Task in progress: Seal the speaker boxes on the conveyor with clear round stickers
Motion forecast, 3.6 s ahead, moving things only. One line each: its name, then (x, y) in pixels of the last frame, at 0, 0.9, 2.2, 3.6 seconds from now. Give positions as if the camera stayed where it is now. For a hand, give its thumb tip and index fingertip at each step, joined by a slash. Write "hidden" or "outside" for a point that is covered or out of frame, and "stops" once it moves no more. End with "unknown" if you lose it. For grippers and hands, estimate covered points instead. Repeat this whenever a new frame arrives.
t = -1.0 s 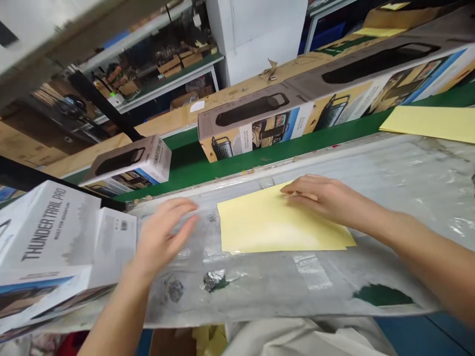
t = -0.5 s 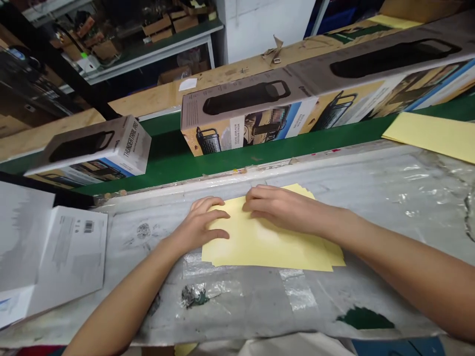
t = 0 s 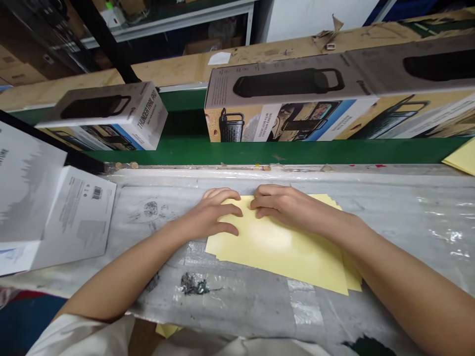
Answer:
clear round sticker: hidden (288, 187) (285, 189) (158, 96)
left hand: (239, 234)/(241, 219) (237, 224)/(250, 223) (241, 240)/(257, 244) (169, 109)/(172, 105)
right hand: (254, 207)/(252, 216) (294, 198)/(290, 195) (292, 213)/(263, 208) (156, 93)/(148, 60)

